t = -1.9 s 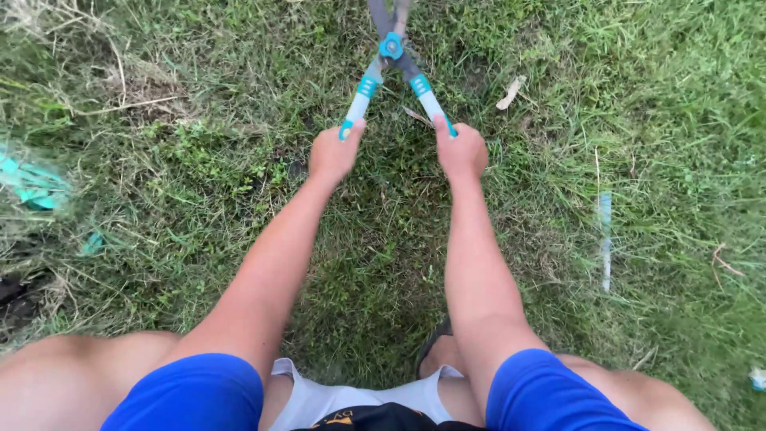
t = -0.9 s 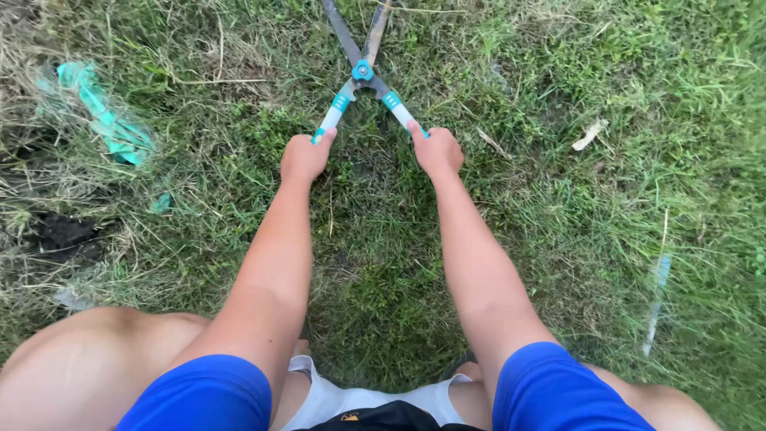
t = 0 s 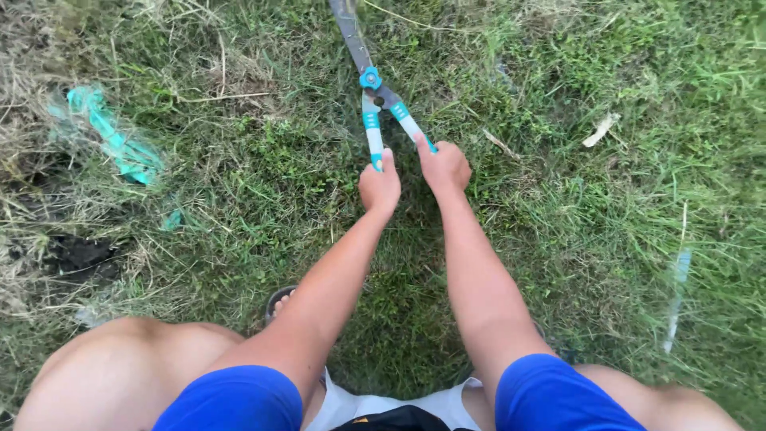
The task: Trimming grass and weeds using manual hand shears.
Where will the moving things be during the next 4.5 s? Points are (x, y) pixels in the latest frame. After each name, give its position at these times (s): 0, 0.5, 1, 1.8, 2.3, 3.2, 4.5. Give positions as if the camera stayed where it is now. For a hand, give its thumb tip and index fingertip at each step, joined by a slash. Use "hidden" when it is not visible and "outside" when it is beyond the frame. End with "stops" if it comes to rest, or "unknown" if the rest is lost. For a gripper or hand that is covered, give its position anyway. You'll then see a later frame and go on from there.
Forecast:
hand shears with teal and grey handles: (371, 79) (396, 141) (366, 118) (382, 115) (428, 158) outside outside
left hand: (385, 150)/(384, 174) (388, 208)/(379, 232) (373, 186)/(368, 207) (418, 186)/(418, 210) (429, 223)/(422, 246) (453, 64)/(451, 96) outside
right hand: (417, 135)/(431, 158) (462, 163)/(485, 177) (420, 157)/(441, 173) (439, 164)/(457, 186) (489, 188)/(508, 204) (512, 47)/(521, 83) outside

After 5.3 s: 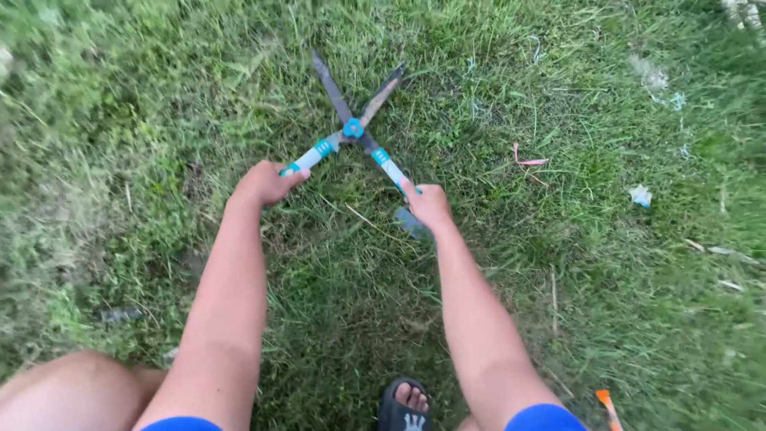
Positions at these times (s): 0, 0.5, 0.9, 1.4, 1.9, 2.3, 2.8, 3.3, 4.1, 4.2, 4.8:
hand shears with teal and grey handles: (353, 128) (360, 130) (357, 121) (409, 118) (405, 177) (399, 171) (471, 131) (462, 181) (459, 146) (467, 145) (451, 231)
left hand: (308, 176)/(288, 185) (337, 177)/(319, 194) (346, 180)/(337, 202) (360, 170)/(343, 184) (366, 216)/(341, 223) (384, 226)/(369, 246) (427, 186)/(404, 203) (416, 203)/(386, 206) (434, 198)/(418, 214) (436, 196)/(419, 211) (398, 239)/(366, 236)
right hand: (401, 180)/(408, 203) (387, 188)/(391, 209) (378, 184)/(378, 208) (448, 188)/(456, 209) (435, 234)/(438, 250) (412, 233)/(410, 255) (472, 211)/(472, 234) (489, 238)/(486, 257) (466, 210)/(461, 235) (466, 214)/(465, 240) (474, 295)/(483, 314)

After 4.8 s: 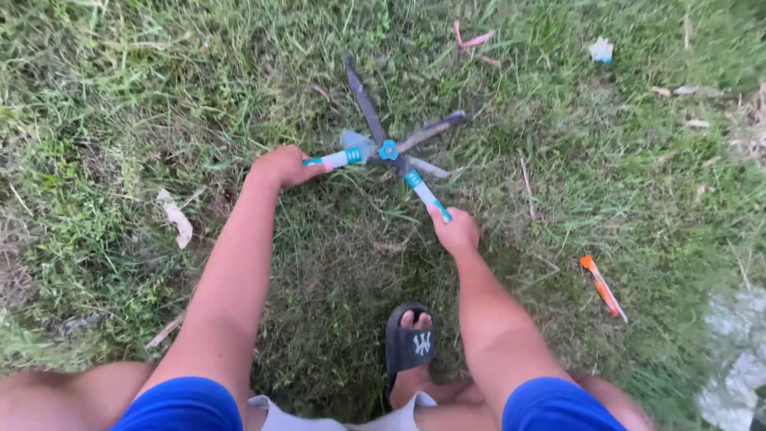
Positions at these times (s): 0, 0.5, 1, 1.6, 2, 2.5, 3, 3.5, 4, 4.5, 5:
hand shears with teal and grey handles: (388, 151) (387, 125) outside outside outside (286, 50) (354, 185) (338, 223) (330, 222) (340, 226) (289, 174)
left hand: (331, 176)/(299, 182) (362, 180)/(350, 201) (278, 80)/(286, 107) outside outside (245, 123)/(269, 147) (304, 263)/(289, 288) (331, 292)/(323, 307) (345, 288)/(342, 302) (319, 292)/(315, 306) (283, 238)/(282, 255)
right hand: (430, 211)/(444, 227) (388, 192)/(391, 216) (326, 80)/(345, 109) outside/(23, 127) outside/(66, 145) (301, 141)/(326, 172) (440, 218)/(459, 228) (405, 248)/(421, 256) (375, 279)/(385, 291) (407, 259)/(422, 270) (341, 222)/(357, 233)

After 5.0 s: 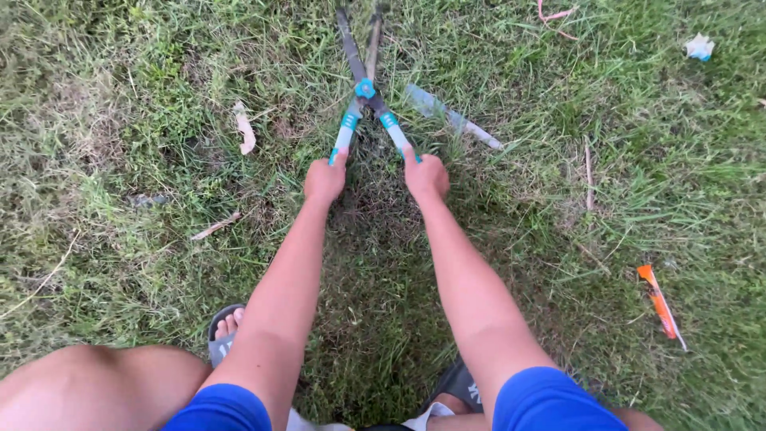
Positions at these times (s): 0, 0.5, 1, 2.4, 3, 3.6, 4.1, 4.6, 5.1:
hand shears with teal and grey handles: (365, 90) (416, 84) (417, 185) (449, 165) (455, 132) (466, 129) (442, 152) (462, 172) (424, 133)
left hand: (346, 152)/(340, 173) (397, 168)/(388, 186) (351, 205)/(328, 213) (423, 228)/(411, 245) (409, 174)/(390, 185) (437, 191)/(423, 209) (387, 191)/(371, 204) (415, 220)/(396, 227) (400, 191)/(387, 211)
right hand: (404, 148)/(416, 168) (427, 173)/(430, 198) (447, 254)/(453, 276) (459, 238)/(460, 258) (471, 197)/(472, 220) (478, 201)/(477, 223) (484, 208)/(495, 228) (513, 224)/(527, 240) (464, 191)/(473, 207)

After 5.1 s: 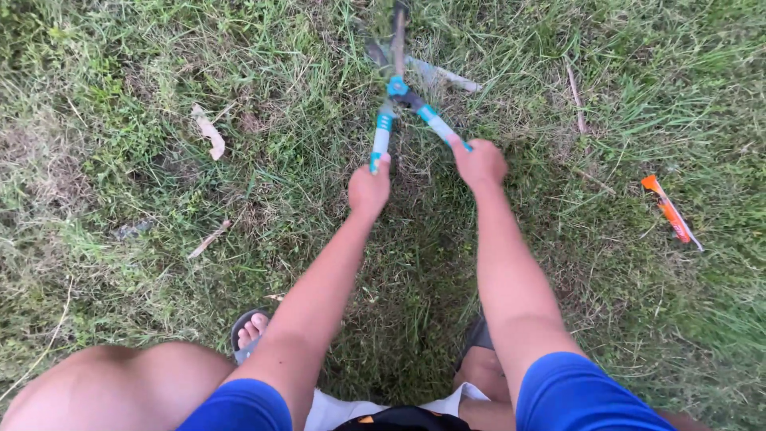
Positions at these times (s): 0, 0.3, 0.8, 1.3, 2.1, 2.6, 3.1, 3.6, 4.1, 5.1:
hand shears with teal and grey handles: (397, 89) (381, 82) (388, 94) (389, 153) (417, 190) (361, 171) (356, 149) (389, 145) (378, 125) (272, 159)
left hand: (386, 156)/(379, 180) (376, 154)/(368, 175) (396, 165)/(396, 184) (357, 230)/(347, 241) (391, 265)/(370, 272) (325, 234)/(305, 248) (361, 221)/(357, 243) (339, 209)/(327, 225) (371, 199)/(358, 218) (270, 233)/(270, 254)
right hand: (452, 140)/(465, 154) (417, 148)/(426, 170) (433, 158)/(441, 178) (464, 175)/(488, 184) (492, 196)/(513, 196) (433, 195)/(453, 203) (392, 217)/(402, 233) (467, 173)/(490, 184) (414, 191)/(423, 210) (348, 175)/(379, 184)

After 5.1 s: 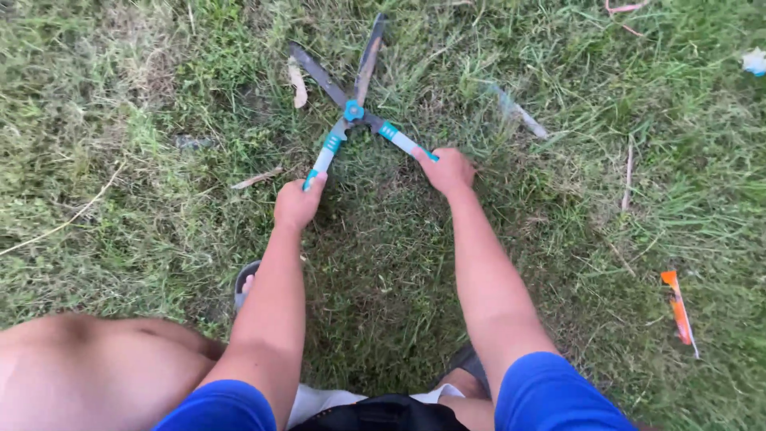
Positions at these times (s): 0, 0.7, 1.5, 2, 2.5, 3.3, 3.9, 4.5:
hand shears with teal and grey handles: (353, 111) (347, 70) (344, 33) (391, 20) (418, 89) (441, 94) (551, 168) (597, 153)
left hand: (324, 175)/(313, 197) (366, 144)/(369, 169) (327, 103)/(317, 127) (390, 103)/(382, 124) (365, 134)/(345, 151) (417, 161)/(400, 184) (488, 171)/(453, 162) (546, 181)/(514, 184)
right hand: (413, 151)/(435, 172) (400, 131)/(416, 154) (384, 97)/(394, 124) (421, 97)/(433, 124) (452, 154)/(462, 174) (466, 166)/(472, 189) (553, 244)/(549, 266) (569, 213)/(557, 232)

